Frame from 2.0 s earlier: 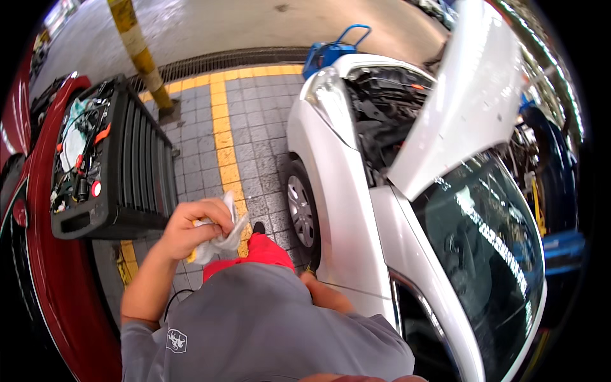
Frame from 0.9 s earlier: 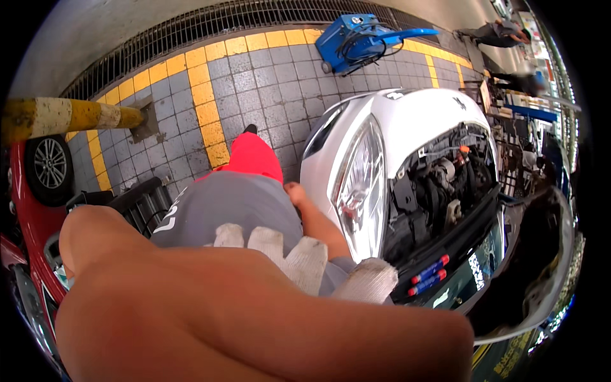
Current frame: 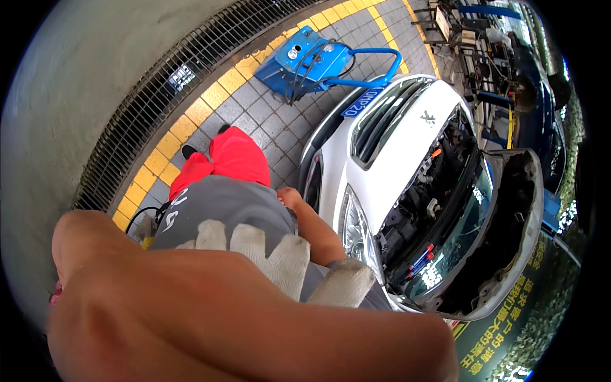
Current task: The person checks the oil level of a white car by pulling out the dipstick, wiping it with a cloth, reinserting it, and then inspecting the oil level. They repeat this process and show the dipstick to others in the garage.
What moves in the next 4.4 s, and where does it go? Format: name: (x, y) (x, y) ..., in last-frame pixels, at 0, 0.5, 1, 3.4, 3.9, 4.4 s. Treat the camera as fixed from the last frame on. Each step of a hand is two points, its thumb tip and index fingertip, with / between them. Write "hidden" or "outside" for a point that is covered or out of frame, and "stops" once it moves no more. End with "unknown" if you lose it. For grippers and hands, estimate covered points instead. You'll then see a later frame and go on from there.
white work gloves with yellow cuffs (wiping cloth): (277, 265) outside outside (467, 100) (460, 116) (460, 116)
left hand: outside outside outside (466, 98)/(468, 101) (460, 113)/(461, 117) (462, 113)/(464, 117)
right hand: (278, 191)/(277, 195) (256, 60)/(256, 65) (263, 24)/(261, 30) (445, 132)/(444, 134) (431, 144)/(428, 147) (421, 146)/(419, 150)

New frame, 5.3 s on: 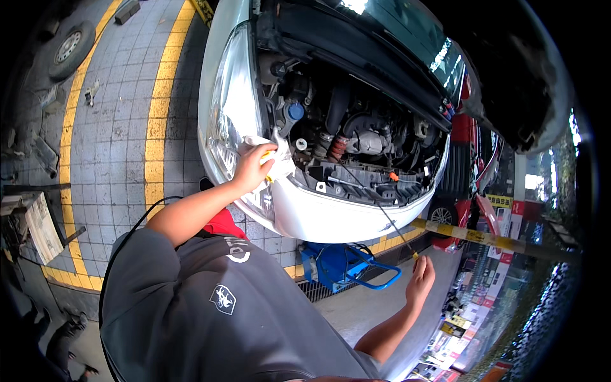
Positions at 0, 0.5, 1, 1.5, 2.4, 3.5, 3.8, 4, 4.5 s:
white work gloves with yellow cuffs (wiping cloth): (273, 160) (256, 232) (256, 264) (250, 251) (164, 181) (133, 294) (146, 327) (180, 349) (235, 348)
oil dipstick with yellow handle: (380, 207) (350, 260) (373, 264) (380, 252) (224, 108) (106, 308) (134, 320) (158, 349) (252, 376)
left hand: (273, 159)/(273, 148) (253, 232)/(253, 221) (254, 266)/(259, 259) (248, 256)/(255, 249) (160, 183)/(160, 177) (127, 298)/(133, 287) (150, 327)/(145, 325) (180, 346)/(181, 350) (231, 349)/(230, 350)
right hand: (425, 256)/(416, 268) (353, 335)/(345, 337) (346, 347)/(335, 350) (343, 341)/(332, 345) (319, 202)/(314, 218) (124, 290)/(133, 291) (127, 317)/(131, 312) (136, 336)/(137, 331) (228, 372)/(225, 368)

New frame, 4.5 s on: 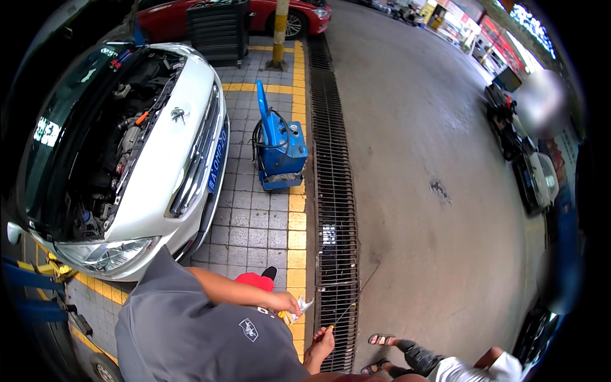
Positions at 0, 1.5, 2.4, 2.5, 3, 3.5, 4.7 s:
white work gloves with yellow cuffs (wiping cloth): (295, 309) (377, 119) (338, 61) (330, 57) (267, 30) (244, 28) (216, 43)
oil dipstick with yellow handle: (357, 298) (377, 90) (323, 54) (317, 54) (297, 45) (277, 32) (240, 37)
left hand: (291, 314)/(296, 315) (375, 117)/(375, 117) (333, 61)/(335, 61) (323, 57)/(324, 55) (260, 32)/(260, 28) (239, 27)/(238, 25) (217, 43)/(208, 43)
right hand: (332, 329)/(323, 331) (399, 121)/(398, 125) (355, 68)/(357, 69) (351, 64)/(353, 65) (338, 43)/(341, 45) (309, 27)/(308, 27) (264, 17)/(267, 19)

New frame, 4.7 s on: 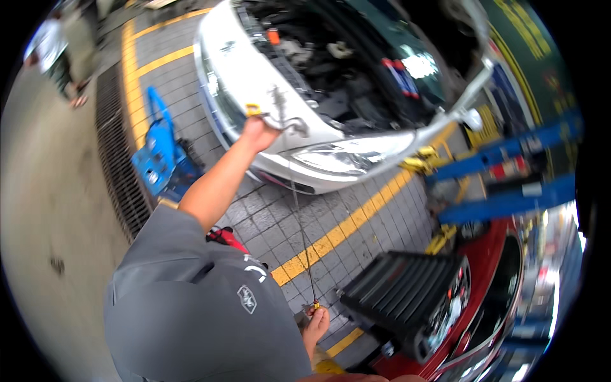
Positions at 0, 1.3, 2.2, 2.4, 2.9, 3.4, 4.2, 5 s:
white work gloves with yellow cuffs (wiping cloth): (274, 111) (248, 117) (254, 144) (253, 151) (213, 200) (70, 240) (16, 255) (36, 259)
oil dipstick with yellow handle: (299, 215) (291, 184) (295, 195) (282, 184) (227, 218) (101, 230) (98, 222) (48, 218)
left hand: (260, 99)/(280, 96) (218, 104)/(254, 91) (230, 129)/(254, 114) (225, 142)/(256, 122) (192, 201)/(202, 183) (61, 244)/(60, 231) unknown
right hand: (320, 308)/(311, 313) (330, 284)/(330, 282) (324, 293)/(325, 288) (317, 279)/(318, 277) (274, 275)/(276, 275) (188, 274)/(190, 273) (132, 207)/(130, 205) (68, 182)/(68, 178)

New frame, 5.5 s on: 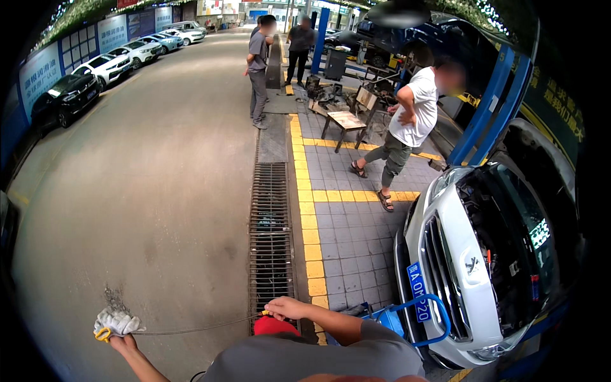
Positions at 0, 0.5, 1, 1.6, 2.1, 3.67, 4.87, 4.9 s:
white work gloves with yellow cuffs (wiping cloth): (117, 324) (140, 255) (212, 172) (257, 144) (336, 141) (469, 186) stops
oil dipstick with yellow handle: (196, 329) (199, 235) (242, 203) (305, 169) (353, 175) (445, 238) (457, 236) (456, 235)
left hand: (106, 323)/(107, 315) (132, 245)/(138, 244) (208, 162)/(216, 163) (258, 134)/(263, 136) (337, 133)/(342, 137) (467, 175)/(474, 183) stops
right hand: (266, 307)/(272, 314) (264, 247)/(265, 242) (285, 237)/(281, 244) (344, 201)/(341, 208) (380, 206)/(375, 210) (445, 264)/(440, 260) (469, 265)/(468, 265) (470, 264)/(469, 265)

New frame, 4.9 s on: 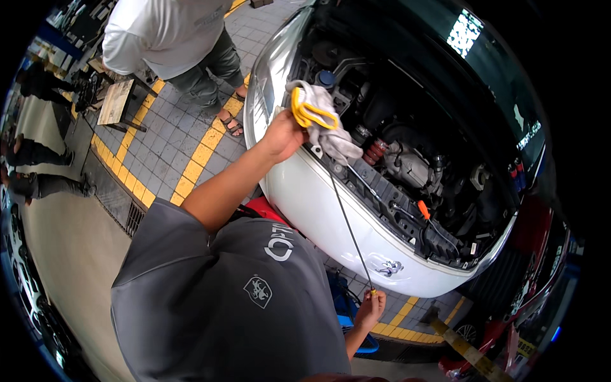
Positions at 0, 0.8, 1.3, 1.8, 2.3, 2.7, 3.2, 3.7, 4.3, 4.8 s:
white work gloves with yellow cuffs (wiping cloth): (321, 118) (262, 97) (259, 79) (381, 206) (389, 208) (384, 200) stops
oil dipstick with yellow handle: (342, 205) (317, 192) (344, 217) (445, 257) (432, 254) (411, 222) (358, 192) (353, 165) (346, 151) (307, 71)
left hand: (303, 109)/(314, 103) (243, 88)/(253, 77) (256, 68)/(268, 65) (374, 206)/(385, 197) (389, 207)/(391, 196) (369, 205)/(372, 204) (358, 178)/(355, 189) (357, 161)/(355, 170) (354, 147)/(353, 156) (289, 58)/(298, 60)
right hand: (376, 295)/(376, 293) (381, 276)/(374, 279) (404, 307)/(394, 315) (413, 345)/(403, 346) (428, 341)/(421, 338) (426, 324)/(416, 321) (351, 262)/(351, 269) (335, 212)/(347, 224) (311, 179)/(332, 188) (299, 72)/(316, 76)

